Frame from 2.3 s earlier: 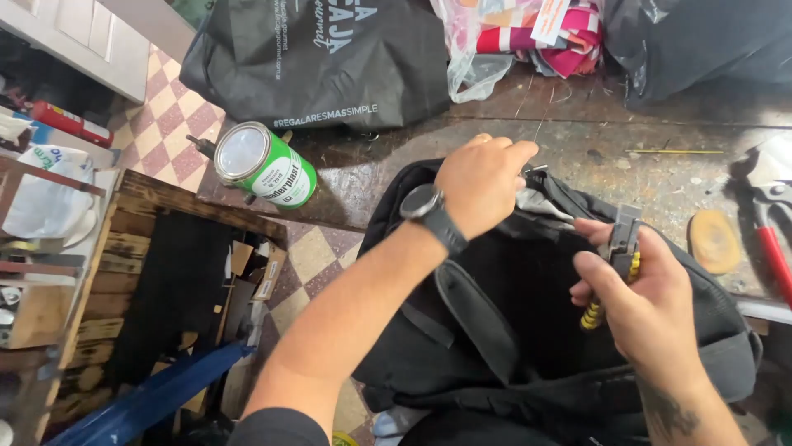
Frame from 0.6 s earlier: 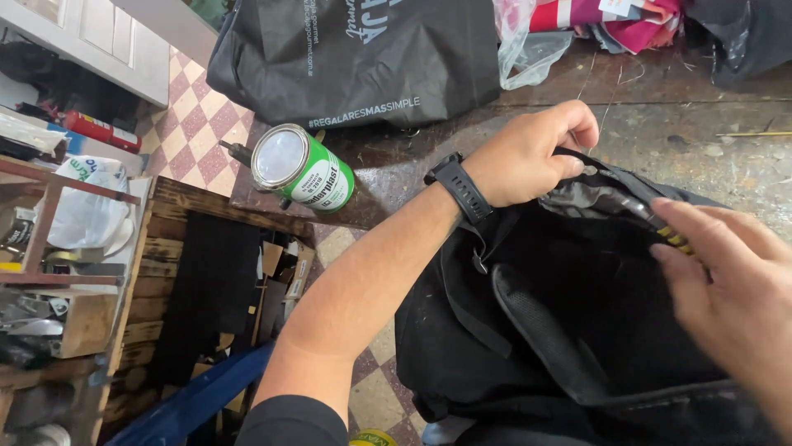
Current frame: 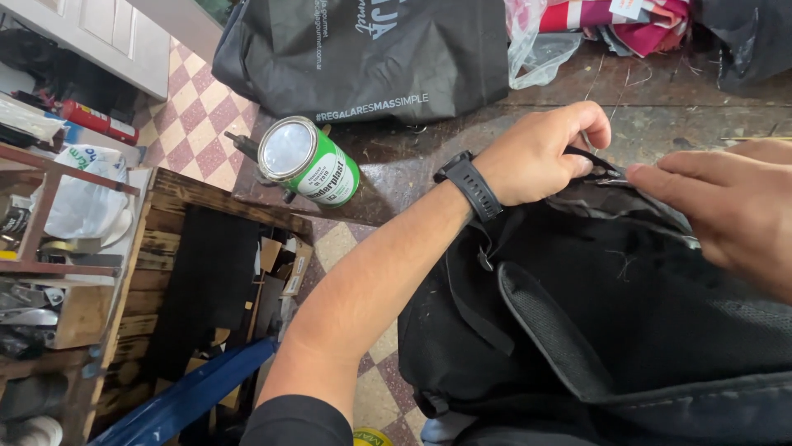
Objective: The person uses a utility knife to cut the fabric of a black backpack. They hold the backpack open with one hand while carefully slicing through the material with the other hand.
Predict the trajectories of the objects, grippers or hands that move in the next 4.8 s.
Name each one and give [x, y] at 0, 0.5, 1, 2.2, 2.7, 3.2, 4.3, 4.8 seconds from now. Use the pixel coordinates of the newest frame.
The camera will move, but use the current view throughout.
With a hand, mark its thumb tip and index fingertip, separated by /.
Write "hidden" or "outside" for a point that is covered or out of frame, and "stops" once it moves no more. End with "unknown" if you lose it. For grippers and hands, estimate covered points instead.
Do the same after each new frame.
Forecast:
yellow and black utility knife: [634, 182] [627, 183] [622, 182] [607, 242] [602, 263] [631, 241] [646, 226] [639, 231]
black backpack: [594, 307] [593, 310] [595, 313] [600, 323] [601, 327] stops
left hand: [584, 163]/[599, 150] [584, 165]/[599, 152] [583, 166]/[600, 155] [582, 170]/[604, 165] [563, 187]/[597, 181] [572, 188]/[606, 181] [583, 189]/[602, 178] [586, 181]/[609, 178]
right hand: [678, 199]/[634, 168] [667, 205]/[633, 171] [650, 217]/[630, 171] [575, 250]/[581, 205] [571, 271]/[581, 224] [586, 226]/[621, 227] [600, 205]/[627, 209] [590, 217]/[614, 215]

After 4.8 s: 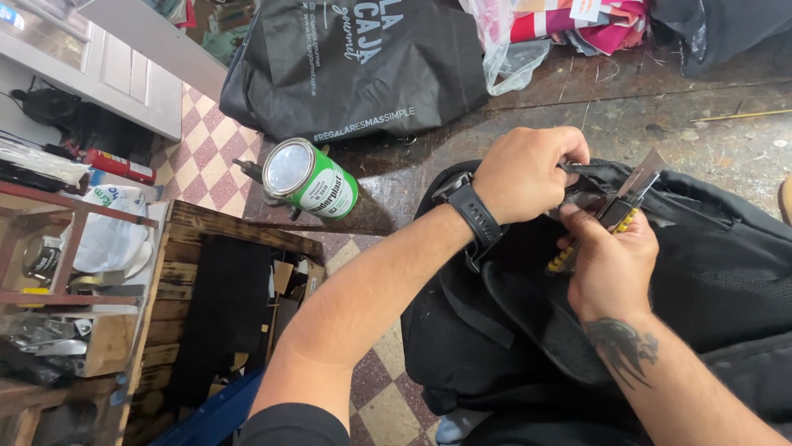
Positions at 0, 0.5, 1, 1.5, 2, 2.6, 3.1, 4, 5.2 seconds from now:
yellow and black utility knife: [614, 214] [612, 225] [627, 216] [629, 217] [668, 237] [686, 217] [682, 213] [664, 253] [686, 202]
black backpack: [594, 310] [595, 309] [593, 313] [598, 311] [590, 308] [595, 312] [598, 314] [609, 304] [608, 304]
left hand: [560, 172]/[580, 167] [570, 169]/[578, 167] [574, 185]/[556, 188] [588, 183]/[582, 188] [583, 177]/[572, 187] [584, 178]/[585, 189] [587, 180]/[584, 190] [566, 258]/[568, 237] [577, 231]/[555, 208]
right hand: [568, 205]/[590, 202] [565, 216]/[590, 216] [589, 195]/[598, 207] [580, 208]/[587, 208] [656, 239]/[670, 229] [669, 223]/[652, 205] [659, 212]/[647, 197] [654, 253]/[657, 235] [655, 220]/[671, 214]

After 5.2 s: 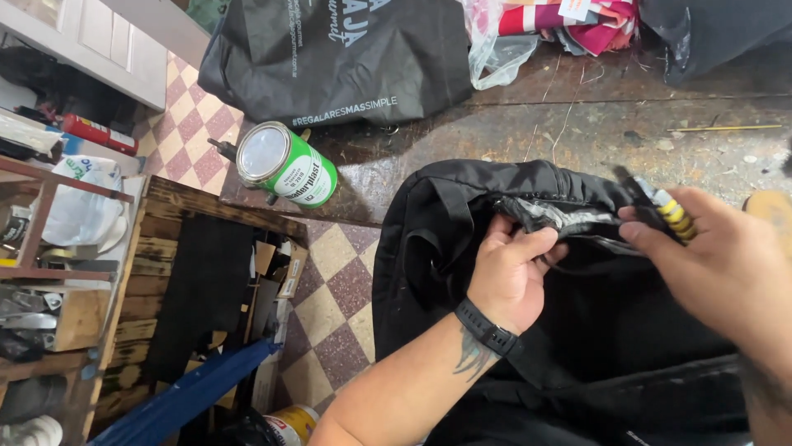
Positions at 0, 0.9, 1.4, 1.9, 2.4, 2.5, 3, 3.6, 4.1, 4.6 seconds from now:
yellow and black utility knife: [661, 211] [574, 169] [578, 167] [600, 166] [588, 221] [579, 223] [582, 224] [566, 219] [582, 223] [573, 225]
black backpack: [575, 307] [557, 293] stops
left hand: [552, 233]/[533, 208] [549, 226]/[539, 206] [552, 211]/[550, 205] [536, 223]/[544, 204] [537, 221]/[549, 210] [537, 221]/[550, 207] [538, 227]/[531, 221] [533, 233]/[541, 223] [529, 240]/[528, 240] [528, 242]/[520, 247]
right hand: [629, 227]/[646, 221] [566, 201]/[580, 203] [568, 199]/[580, 200] [593, 195]/[612, 150] [643, 253]/[597, 216] [637, 250]/[586, 217] [645, 269]/[589, 229] [633, 250]/[577, 216] [653, 242]/[589, 217] [630, 234]/[576, 214]

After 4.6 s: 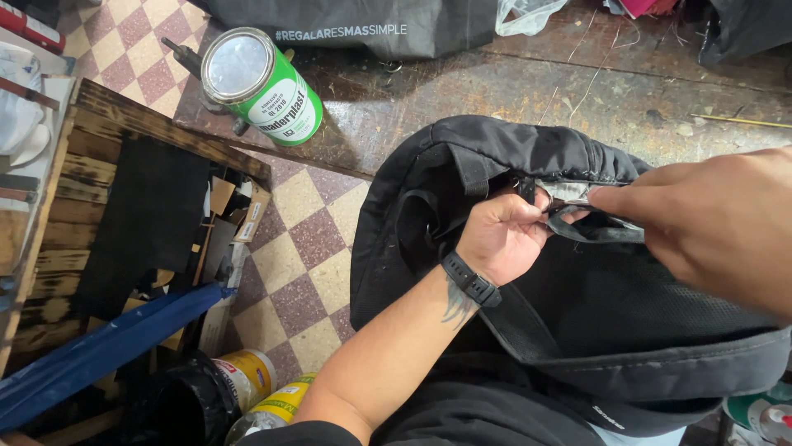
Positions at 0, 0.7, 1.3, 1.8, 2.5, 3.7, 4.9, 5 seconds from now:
yellow and black utility knife: [589, 202] [579, 201] [585, 203] [581, 208] [598, 200] [575, 216] [731, 175] [744, 172]
left hand: [536, 214]/[528, 218] [536, 220]/[525, 223] [530, 222]/[535, 223] [528, 227]/[531, 229] [525, 232]/[516, 239] [522, 235]/[508, 238] [576, 223]/[567, 211] [583, 218]/[577, 207]
right hand: [649, 218]/[594, 190] [661, 197]/[591, 178] [673, 195]/[595, 185] [668, 199]/[594, 200] [669, 208]/[605, 187] [644, 212]/[595, 208] unknown

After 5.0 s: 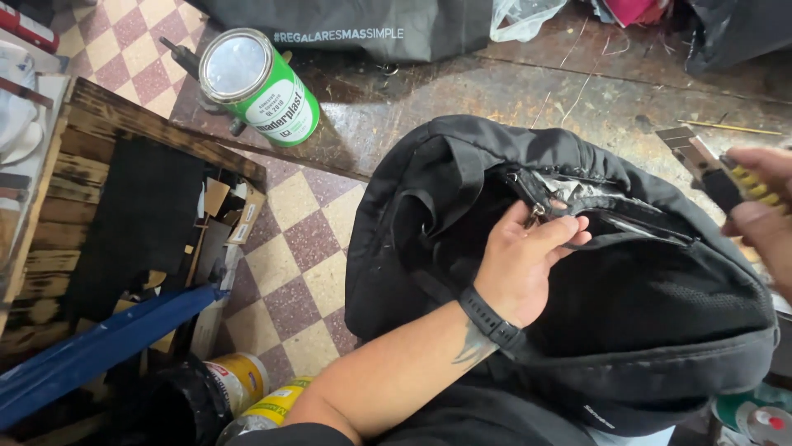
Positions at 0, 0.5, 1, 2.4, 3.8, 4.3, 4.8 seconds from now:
yellow and black utility knife: [723, 177] [697, 242] [667, 223] [602, 213] [598, 218] [602, 210] [627, 204]
left hand: [570, 219]/[564, 209] [578, 181]/[582, 184] [558, 220]/[565, 200] [554, 229]/[569, 201] [547, 238]/[550, 222] stops
right hand: [741, 208]/[732, 155] [706, 238]/[700, 204] [694, 240]/[685, 197] [641, 194]/[635, 207] [641, 177]/[650, 208] [644, 184]/[634, 205] [652, 185]/[630, 193]

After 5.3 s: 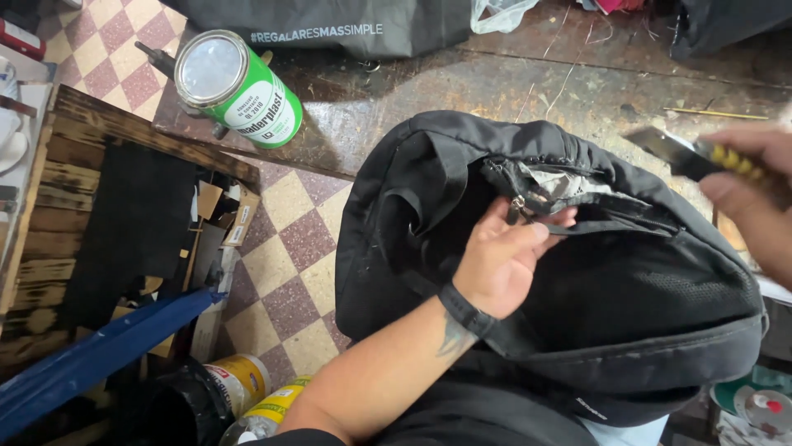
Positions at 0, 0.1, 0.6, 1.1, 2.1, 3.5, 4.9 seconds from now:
yellow and black utility knife: [699, 159] [713, 205] [772, 260] [784, 270] [775, 271] [742, 278] [707, 251]
black backpack: [542, 260] [543, 260] [544, 272] [546, 275] [547, 279] [565, 289] [569, 289]
left hand: [545, 231]/[545, 196] [556, 230]/[555, 201] [585, 194]/[591, 201] [621, 192]/[617, 203] [613, 213]/[614, 221] [641, 180]/[659, 181] [650, 181]/[668, 188]
right hand: [702, 187]/[703, 142] [674, 217]/[698, 171] [752, 235]/[752, 218] [766, 250]/[762, 232] [755, 254]/[755, 238] [731, 286]/[755, 241] [691, 267]/[688, 240]

